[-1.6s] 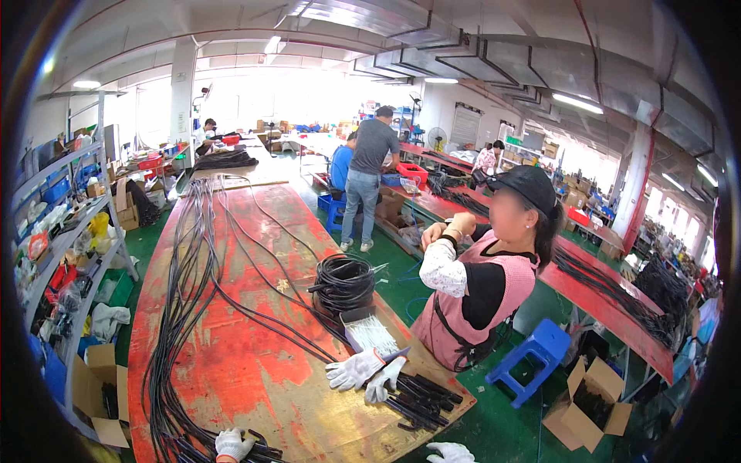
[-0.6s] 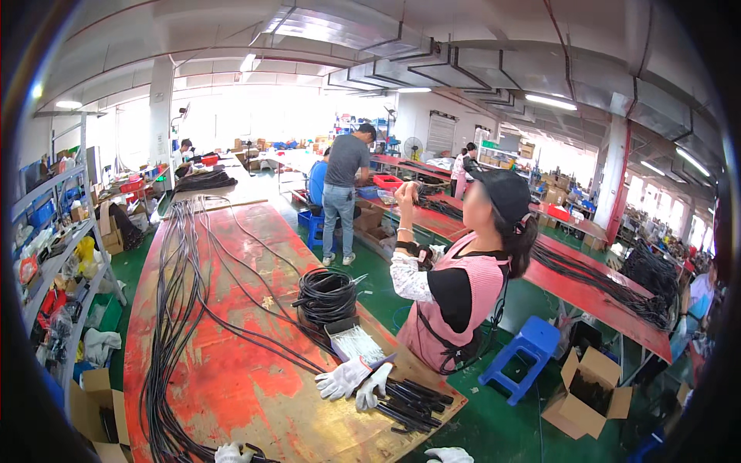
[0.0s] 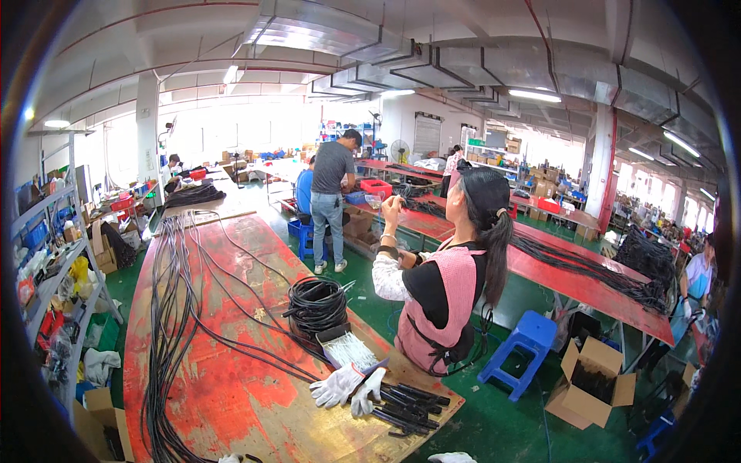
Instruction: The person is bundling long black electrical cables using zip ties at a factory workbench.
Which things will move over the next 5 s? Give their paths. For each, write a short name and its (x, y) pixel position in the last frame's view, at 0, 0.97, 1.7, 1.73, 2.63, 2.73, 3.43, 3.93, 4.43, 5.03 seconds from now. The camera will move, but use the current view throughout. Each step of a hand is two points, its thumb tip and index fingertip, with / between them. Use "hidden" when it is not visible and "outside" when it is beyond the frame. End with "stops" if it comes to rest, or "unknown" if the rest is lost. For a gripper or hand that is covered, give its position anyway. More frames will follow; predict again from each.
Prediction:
left hand: (250, 461)/(245, 462) outside/(228, 460) outside/(241, 462) outside/(239, 461) (255, 459)/(224, 446) (254, 460)/(223, 448) (254, 459)/(217, 449) (244, 459)/(205, 450) outside outside
right hand: outside/(432, 459) (439, 460)/(438, 452) (413, 448)/(408, 440) (416, 448)/(411, 440) (419, 462)/(414, 454) outside/(414, 455) outside/(423, 459) outside (430, 460)/(422, 452) outside

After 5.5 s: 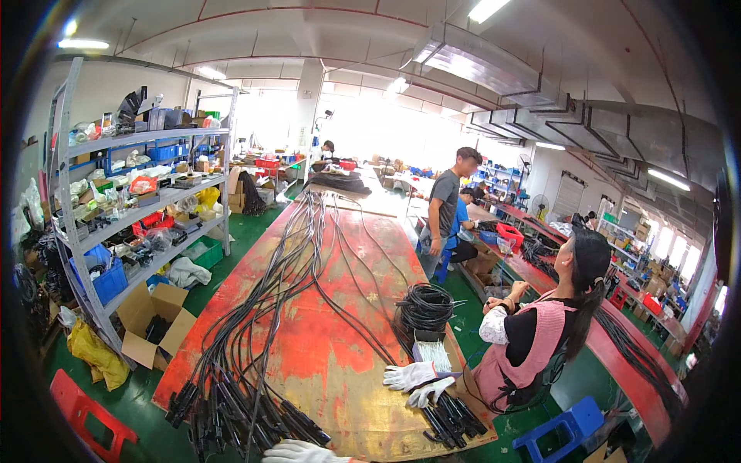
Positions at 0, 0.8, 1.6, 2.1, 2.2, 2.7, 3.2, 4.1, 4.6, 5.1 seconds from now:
black cable with clamp handle: hidden hidden hidden hidden hidden (189, 412) outside hidden hidden hidden
left hand: outside (219, 450)/(219, 455) (154, 413)/(171, 420) (187, 432)/(189, 425) (189, 424)/(186, 411) (208, 423)/(204, 404) (174, 461)/outside unknown
right hand: outside/(266, 462) (208, 436)/(211, 435) (165, 398)/(153, 391) (188, 422)/(181, 415) (201, 422)/(198, 416) (204, 410)/(200, 404) (178, 450)/(166, 443) unknown

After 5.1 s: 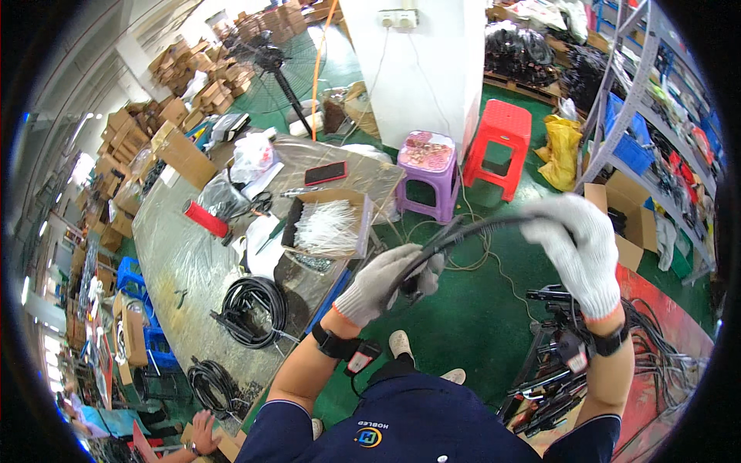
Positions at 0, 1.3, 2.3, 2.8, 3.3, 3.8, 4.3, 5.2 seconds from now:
black cable with clamp handle: (446, 243) (365, 264) (478, 293) (418, 253) (496, 303) (359, 289) (438, 299) (324, 244)
left hand: (424, 251)/(435, 258) (273, 245)/(290, 279) (442, 312)/(428, 325) (402, 220)/(410, 243) (459, 326)/(462, 319) (299, 276)/(313, 268) (436, 310)/(449, 301) (335, 270)/(337, 279)
right hand: (530, 234)/(527, 216) (627, 309)/(626, 297) (562, 248)/(552, 228) (562, 367)/(568, 353) (579, 276)/(577, 252) (635, 321)/(642, 302) (465, 316)/(456, 291) (360, 254)/(343, 232)

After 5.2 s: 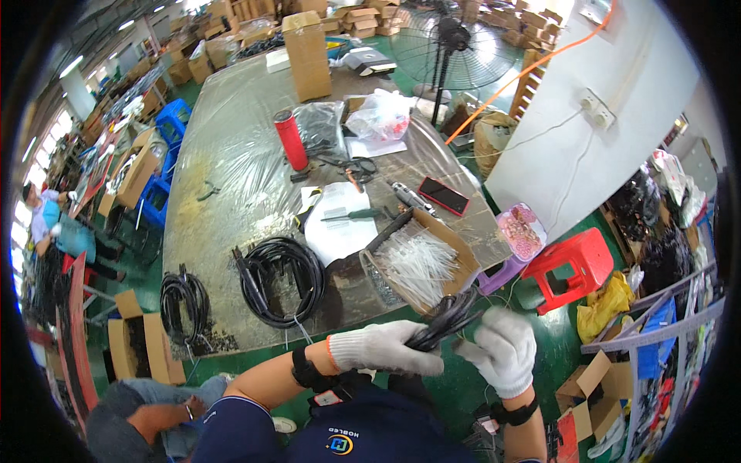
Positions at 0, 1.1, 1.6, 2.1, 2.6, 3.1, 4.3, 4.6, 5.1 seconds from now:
black cable with clamp handle: (442, 324) (320, 370) (300, 367) (314, 341) (321, 313) (329, 319) (333, 350) (324, 352) (299, 330)
white zip tie: hidden hidden hidden hidden (335, 325) (326, 318) (337, 339) (316, 332) (264, 312)
left hand: (440, 364)/(429, 364) (323, 389)/(308, 392) (295, 380)/(289, 381) (283, 351)/(280, 336) (327, 335)/(298, 309) (338, 340)/(319, 311) (351, 354)/(333, 333) (336, 347)/(309, 325) (269, 324)/(253, 309)
right hand: (462, 352)/(473, 333) (438, 285)/(440, 275) (444, 281)/(448, 276) (414, 294)/(416, 286) (348, 332)/(348, 325) (352, 330)/(341, 325) (342, 334)/(335, 335) (331, 331)/(327, 332) (363, 329)/(356, 331)

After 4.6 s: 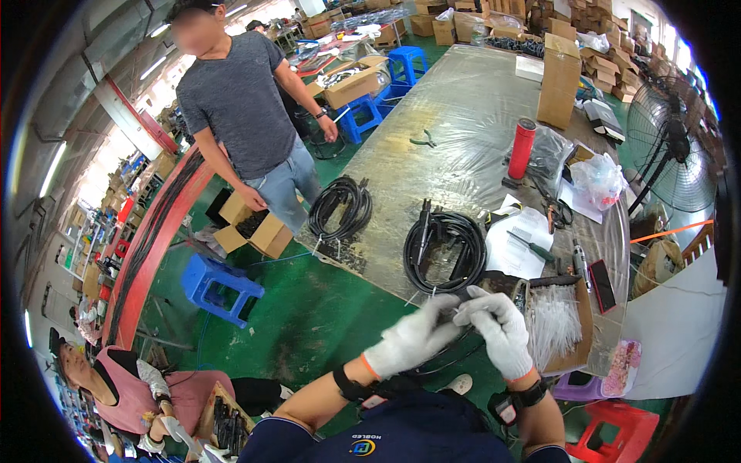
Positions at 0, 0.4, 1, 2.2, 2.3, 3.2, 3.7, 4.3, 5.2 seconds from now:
black cable with clamp handle: (449, 330) (448, 299) (445, 253) (444, 255) (441, 254) (429, 252) stops
white zip tie: (454, 310) (428, 265) (426, 228) hidden hidden hidden hidden hidden hidden
left hand: (454, 333)/(448, 301) (426, 276)/(420, 256) (417, 292)/(390, 257) (438, 226)/(428, 203) (437, 225)/(427, 202) (320, 386)/(306, 385) (295, 441)/(286, 442) (274, 437)/(259, 441) (279, 424)/(270, 428)
right hand: (470, 319)/(466, 317) (481, 337)/(473, 334) (483, 245)/(506, 219) (465, 242)/(480, 223) (465, 241)/(480, 223) (417, 277)/(417, 245) (392, 314)/(386, 287) (399, 327)/(389, 305) (414, 331)/(405, 311)

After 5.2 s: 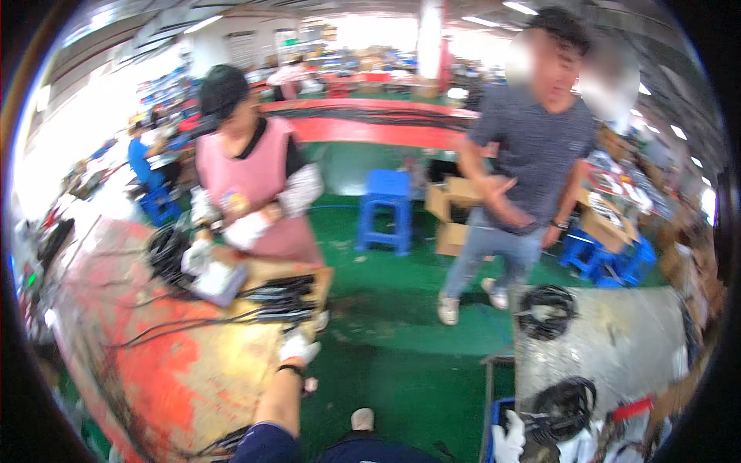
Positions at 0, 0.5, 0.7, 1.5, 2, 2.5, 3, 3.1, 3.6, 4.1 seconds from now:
black cable with clamp handle: hidden hidden hidden hidden (251, 434) (256, 436) (268, 428) (276, 433) (271, 427) (270, 435)
left hand: (320, 346)/(304, 334) (321, 349)/(308, 338) (299, 356)/(289, 348) (261, 425)/(242, 422) (251, 437)/(248, 434) (262, 440)/(250, 429) (282, 430)/(271, 415) (288, 435)/(279, 422) (298, 436)/(285, 420) (312, 435)/(294, 425)
right hand: (498, 427)/(510, 412) (480, 423)/(490, 407) (474, 419)/(483, 404) (461, 430)/(462, 417) (453, 439)/(452, 427) (453, 421)/(450, 411) (431, 424)/(427, 413) (435, 425)/(432, 414) (441, 429)/(439, 418) (436, 426)/(434, 413)

